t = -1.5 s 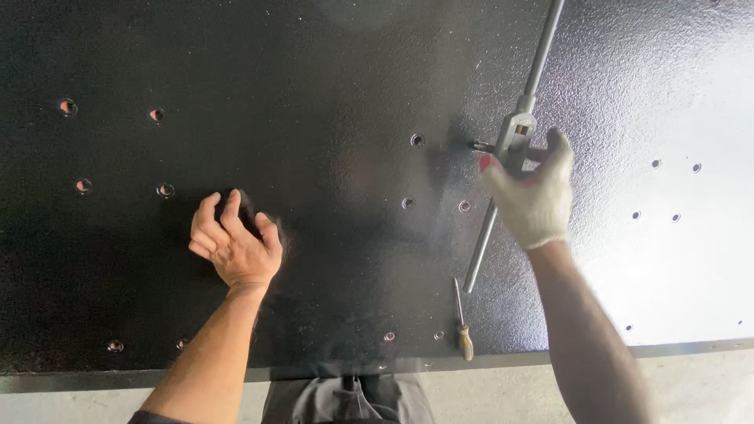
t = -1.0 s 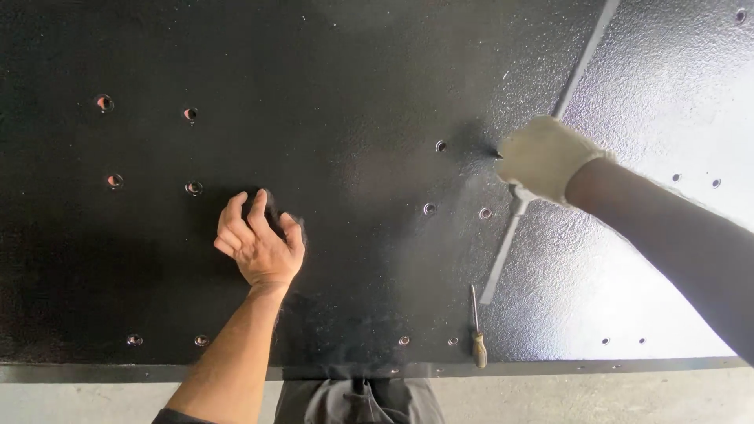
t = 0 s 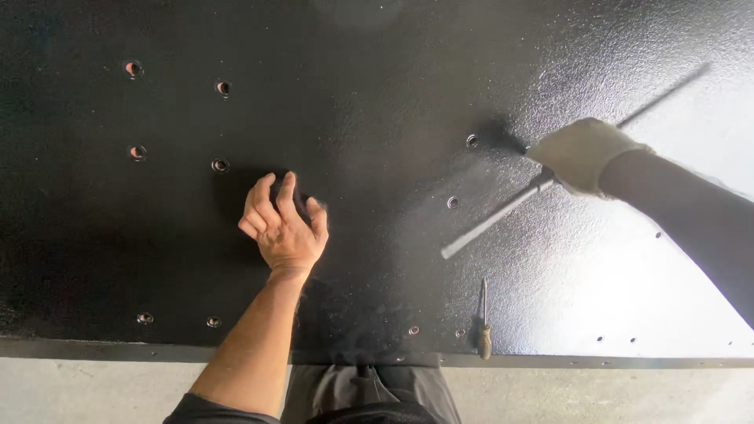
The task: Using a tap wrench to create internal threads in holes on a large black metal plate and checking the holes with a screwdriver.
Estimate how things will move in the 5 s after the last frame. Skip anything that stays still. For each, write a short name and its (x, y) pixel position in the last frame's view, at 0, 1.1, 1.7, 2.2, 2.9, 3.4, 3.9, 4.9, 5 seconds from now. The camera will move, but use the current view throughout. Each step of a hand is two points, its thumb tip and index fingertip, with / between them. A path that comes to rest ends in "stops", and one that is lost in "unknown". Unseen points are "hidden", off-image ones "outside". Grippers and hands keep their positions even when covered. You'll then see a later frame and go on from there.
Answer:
silver tap wrench with tap: (569, 163) (515, 142) (490, 134) (499, 154) (503, 150) (505, 144) (499, 135) (514, 145) (516, 150)
left hand: (310, 199)/(288, 176) (311, 203)/(288, 177) (310, 202)/(286, 177) (309, 201)/(285, 175) (460, 236)/(475, 233) (458, 237)/(471, 229) (409, 244)/(439, 238) (417, 212)/(413, 202) (408, 180)/(394, 164)
right hand: (556, 181)/(557, 178) (497, 161)/(504, 152) (480, 175)/(486, 168) (468, 141)/(473, 143) (494, 122)/(490, 130) (496, 178)/(502, 158) (470, 157)/(472, 151) (611, 49)/(612, 81) (621, 106)/(622, 139)

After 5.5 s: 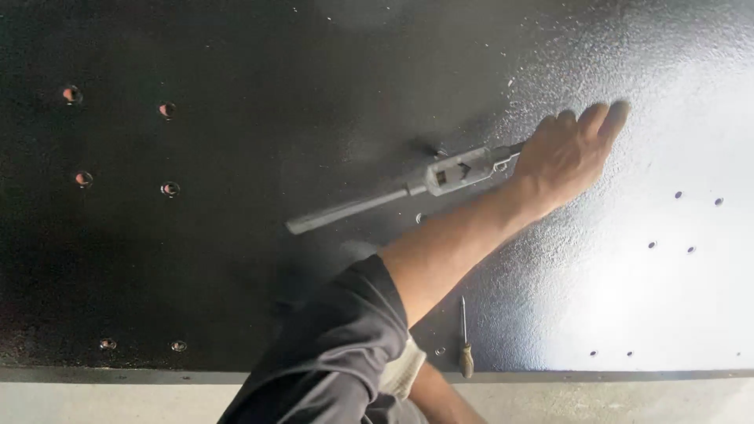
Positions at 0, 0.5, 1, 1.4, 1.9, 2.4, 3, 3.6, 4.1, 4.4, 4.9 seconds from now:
silver tap wrench with tap: (459, 171) (474, 167) (457, 182) (442, 167) (471, 168) (448, 177) (457, 162) (443, 159) (450, 171) (461, 166) (472, 179)
left hand: (584, 137)/(620, 99) (364, 282)/(359, 274) outside (553, 284)/(516, 271) (367, 271)/(360, 250) (553, 17)/(548, 33) (421, 318)/(408, 306) (552, 273)/(526, 280) outside (342, 247)/(341, 262) (546, 119)/(501, 111)
right hand: (358, 333)/(364, 304) (592, 219)/(617, 229) (579, 224)/(598, 236) (574, 217)/(589, 230) (590, 220)/(615, 229) (590, 210)/(608, 222) (597, 216)/(617, 227) (593, 210)/(613, 221) (595, 216)/(615, 223) (596, 220)/(613, 224) (596, 205)/(607, 219)

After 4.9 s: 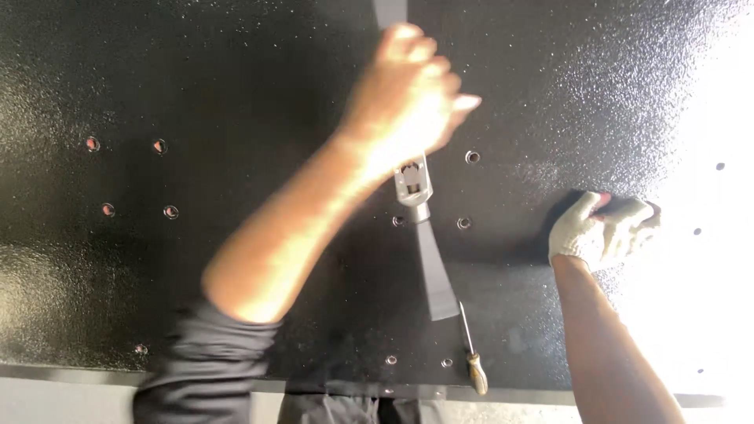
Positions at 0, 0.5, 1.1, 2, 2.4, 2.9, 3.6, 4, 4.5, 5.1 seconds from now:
silver tap wrench with tap: (411, 174) (406, 153) (420, 162) (407, 155) (407, 163) (420, 206) (394, 359) (376, 383) (374, 344) (394, 257)
left hand: (474, 103)/(430, 103) (480, 212)/(492, 169) (388, 181)/(406, 126) (389, 158)/(392, 145) (428, 162)/(409, 167) (402, 173)/(425, 189) (372, 364)/(389, 352) (325, 359)/(331, 345) (314, 319)/(317, 312) (262, 268)/(252, 246)
right hand: (600, 191)/(622, 206) (604, 203)/(626, 208) (601, 198)/(617, 208) (599, 199)/(619, 209) (602, 194)/(625, 205) (601, 203)/(615, 214) (381, 372)/(383, 339) (344, 408)/(342, 340) (346, 359)/(344, 311) (378, 268)/(381, 264)

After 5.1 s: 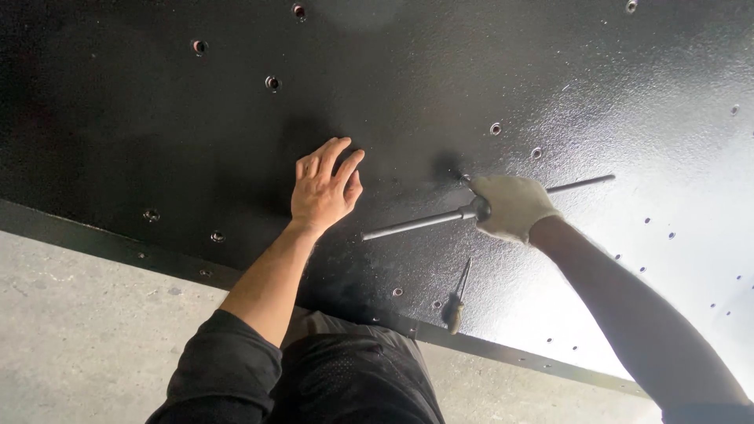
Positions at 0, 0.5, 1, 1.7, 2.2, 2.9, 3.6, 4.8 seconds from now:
silver tap wrench with tap: (501, 205) (503, 185) (493, 196) (479, 199) (482, 190) (495, 199) (479, 187) (474, 190)
left hand: (355, 177)/(358, 154) (355, 178)/(358, 155) (356, 178)/(360, 157) (425, 238)/(428, 240) (417, 200)/(410, 175) (421, 203)/(408, 196) (328, 149)/(316, 120) (405, 208)/(387, 203)
right hand: (483, 209)/(481, 208) (490, 205)/(488, 200) (466, 193)/(468, 191) (506, 177)/(547, 159) (465, 206)/(464, 193) (552, 183)/(559, 194) (397, 142)/(381, 156) (478, 169)/(480, 176)

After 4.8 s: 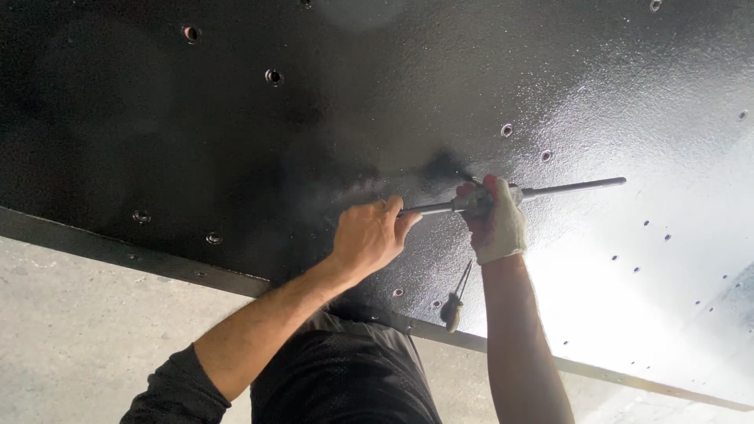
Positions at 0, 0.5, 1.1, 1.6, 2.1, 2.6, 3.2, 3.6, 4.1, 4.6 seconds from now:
silver tap wrench with tap: (488, 200) (502, 204) (496, 204) (487, 192) (503, 199) (501, 205) (500, 208) (490, 202) (517, 211) (499, 214)
left hand: (416, 216)/(396, 210) (458, 306)/(459, 319) (433, 258)/(440, 257) (435, 277)/(436, 260) (447, 264)/(450, 263) (436, 256)/(433, 230) (428, 278)/(431, 280) (375, 145)/(362, 115) (337, 148)/(328, 119) (337, 149)/(331, 122)
right hand: (493, 178)/(494, 184) (488, 190)/(485, 184) (485, 221)/(486, 176) (474, 214)/(472, 200) (487, 181)/(491, 190) (487, 219)/(489, 209) (531, 158)/(570, 166) (507, 249)/(514, 258) (494, 98)/(471, 95) (489, 82)/(515, 105)

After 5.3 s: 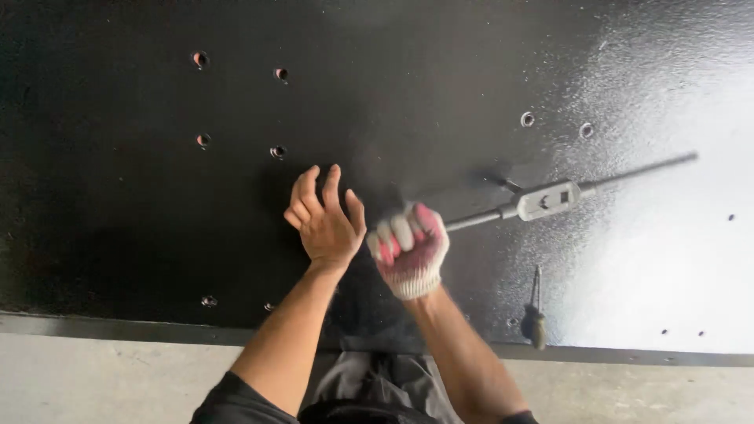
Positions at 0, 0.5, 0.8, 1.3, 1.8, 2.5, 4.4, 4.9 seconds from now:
silver tap wrench with tap: (548, 200) (545, 195) (532, 210) (535, 201) (535, 187) (536, 210) (539, 197) (535, 203)
right hand: (421, 202)/(424, 240) outside (570, 71)/(602, 87) (516, 285)/(517, 299) (526, 54)/(495, 71) (543, 270)/(538, 276) (399, 54)/(409, 72) (631, 240)/(580, 244)

